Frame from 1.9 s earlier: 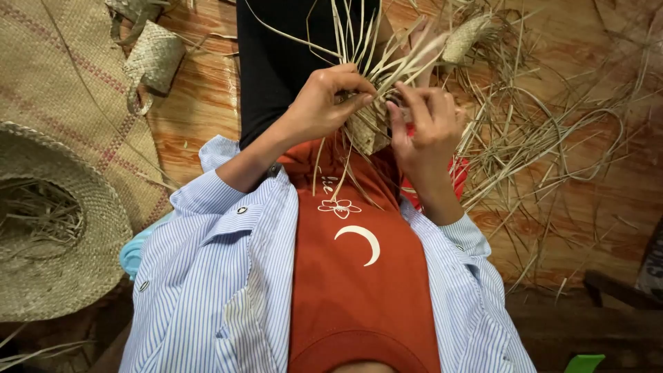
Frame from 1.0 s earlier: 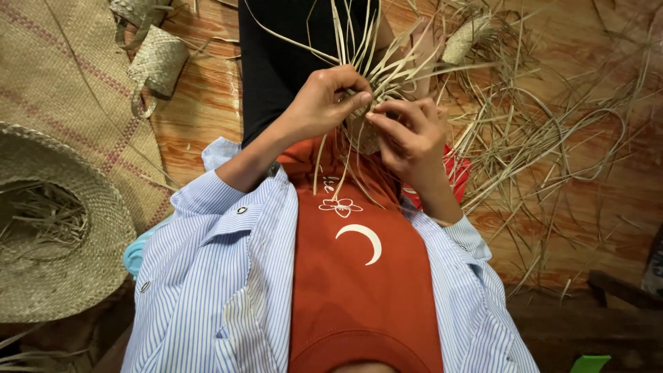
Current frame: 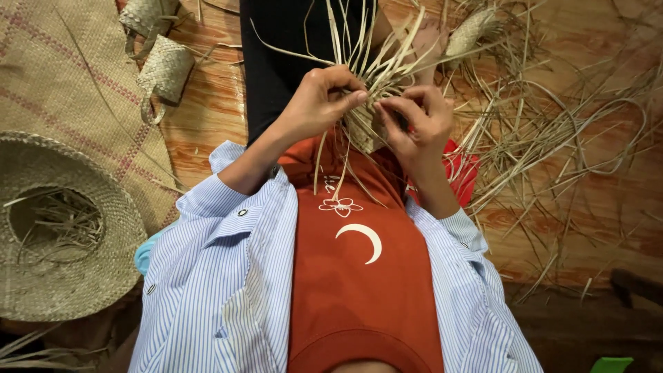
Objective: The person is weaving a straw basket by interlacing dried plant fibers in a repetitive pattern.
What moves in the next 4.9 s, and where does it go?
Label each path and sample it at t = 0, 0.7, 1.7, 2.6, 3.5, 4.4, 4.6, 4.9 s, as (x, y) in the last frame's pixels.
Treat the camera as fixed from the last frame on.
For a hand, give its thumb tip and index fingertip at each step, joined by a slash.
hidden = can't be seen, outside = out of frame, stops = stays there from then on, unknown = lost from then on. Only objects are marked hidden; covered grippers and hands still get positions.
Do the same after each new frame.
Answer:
left hand: (365, 99)/(365, 98) (364, 102)/(369, 94) (370, 102)/(373, 98) (361, 98)/(364, 95) (367, 105)/(371, 103) (362, 83)/(361, 94) stops
right hand: (377, 107)/(385, 100) (372, 84)/(372, 82) (381, 99)/(387, 106) (373, 112)/(384, 105) (373, 38)/(371, 44) (377, 89)/(383, 83) (379, 92)/(386, 93) (384, 94)/(389, 100)

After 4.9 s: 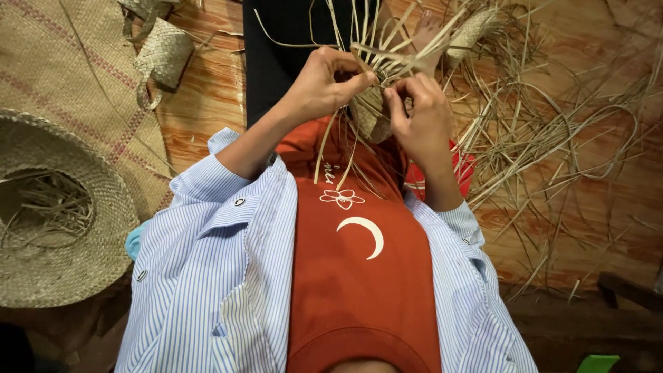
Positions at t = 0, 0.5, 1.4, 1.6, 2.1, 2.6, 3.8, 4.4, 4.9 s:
left hand: (372, 80)/(373, 84) (370, 99)/(375, 93) (368, 94)/(374, 89) (370, 97)/(375, 100) (355, 88)/(392, 51) (362, 93)/(395, 45) (374, 92)/(374, 78) (373, 96)/(380, 88) (371, 91)/(382, 81)
right hand: (392, 90)/(396, 96) (401, 84)/(403, 80) (383, 84)/(376, 87) (414, 26)/(416, 29) (381, 98)/(391, 86) (395, 83)/(393, 72) (381, 80)/(382, 76) (379, 89)/(391, 85) (387, 94)/(393, 105)

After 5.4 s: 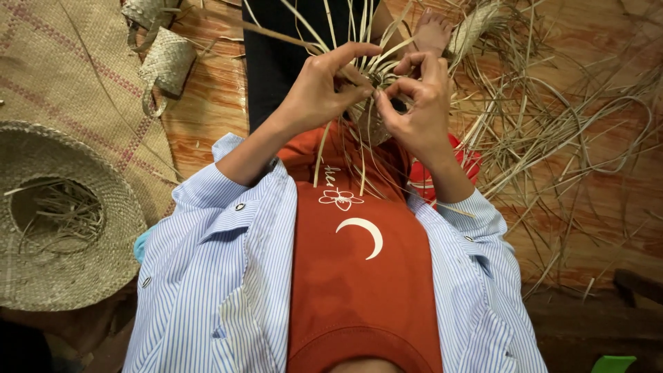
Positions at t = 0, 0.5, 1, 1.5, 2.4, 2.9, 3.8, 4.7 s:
unfinished woven straw basket: (373, 110) (375, 109) (378, 110) (375, 113) (373, 112) (376, 114) (372, 117) (385, 118)
left hand: (367, 95)/(379, 48) (365, 92)/(373, 60) (372, 97)/(380, 65) (376, 101)/(380, 70) (369, 96)/(380, 85) (370, 103)/(378, 77) (365, 103)/(376, 101) (372, 103)/(379, 89)
right hand: (380, 94)/(389, 106) (416, 144)/(425, 150) (392, 128)/(403, 102) (392, 73)/(390, 75) (416, 210)/(430, 211) (449, 52)/(438, 21) (370, 56)/(361, 48) (382, 97)/(391, 93)

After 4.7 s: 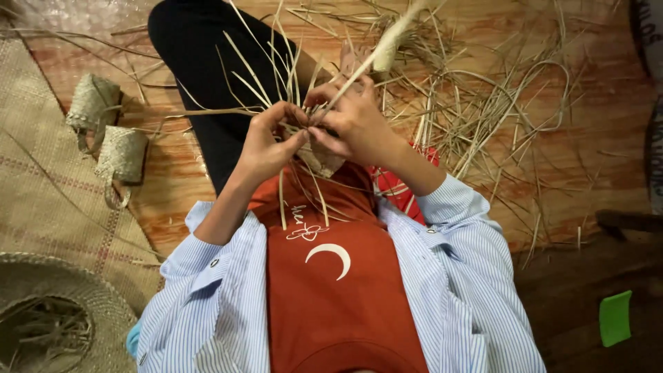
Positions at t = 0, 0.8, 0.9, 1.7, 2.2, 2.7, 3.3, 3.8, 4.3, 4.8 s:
unfinished woven straw basket: (319, 145) (309, 147) (309, 146) (306, 146) (305, 147) (304, 149) (303, 149) (302, 148) (301, 149) (296, 147)
left hand: (305, 136)/(305, 123) (294, 134)/(304, 118) (293, 135)/(306, 117) (286, 134)/(294, 124) (290, 134)/(294, 127) (294, 136)/(298, 120) (290, 139)/(298, 121) (291, 136)/(294, 133) (292, 137)/(285, 121) (283, 124)/(283, 118)
right hand: (308, 129)/(315, 123) (310, 123)/(313, 115) (311, 123)/(316, 116) (311, 123)/(299, 122) (309, 124)/(303, 121) (303, 127)/(307, 114) (310, 125)/(322, 135) (304, 133)/(317, 145) (309, 130)/(315, 132) (302, 128)/(305, 129)

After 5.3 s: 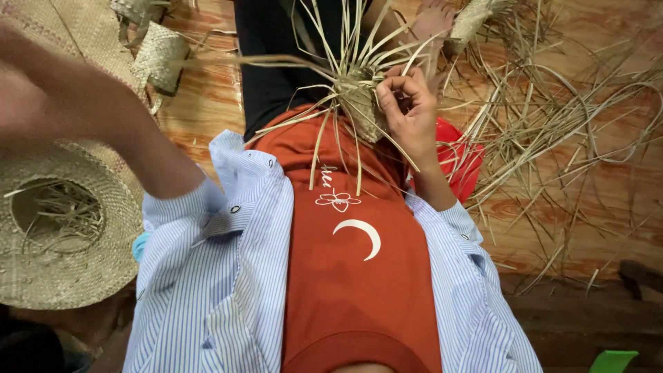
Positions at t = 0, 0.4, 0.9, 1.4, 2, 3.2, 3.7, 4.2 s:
left hand: outside (361, 69)/(340, 81) (356, 85)/(355, 79) (353, 81)/(356, 79) (355, 78)/(355, 75) (350, 88)/(346, 86) (346, 93)/(350, 90) (342, 92)/(348, 86)
right hand: (377, 89)/(378, 91) (375, 88)/(379, 89) (370, 82)/(376, 91) (371, 85)/(378, 94) (378, 84)/(381, 90) (371, 83)/(383, 86) (365, 99)/(383, 105) (364, 113)/(365, 115)

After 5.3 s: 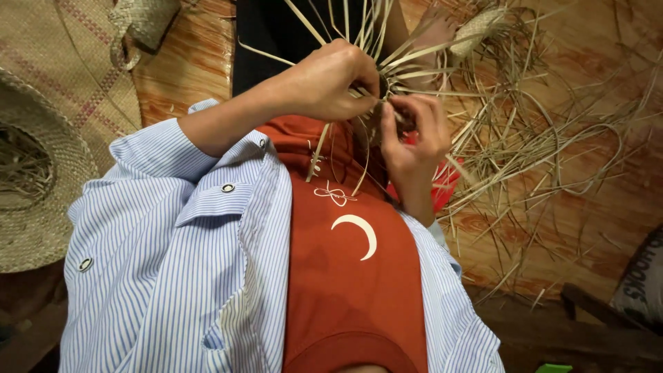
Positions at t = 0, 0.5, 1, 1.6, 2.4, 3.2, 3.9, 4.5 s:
unfinished woven straw basket: (373, 110) (372, 110) (372, 110) (367, 111) (372, 112) (379, 110) (381, 115) (393, 111)
left hand: (362, 100)/(369, 99) (363, 97)/(369, 97) (368, 101)/(367, 98) (360, 92)/(368, 98) (364, 99)/(364, 96) (370, 94)/(372, 96) (368, 96)/(379, 93) (387, 94)/(390, 89)
right hand: (387, 106)/(394, 98) (390, 125)/(392, 106) (383, 119)/(382, 103) (370, 123)/(378, 96) (386, 92)/(389, 87) (392, 110)/(397, 107) (402, 91)/(405, 69) (408, 92)/(418, 87)

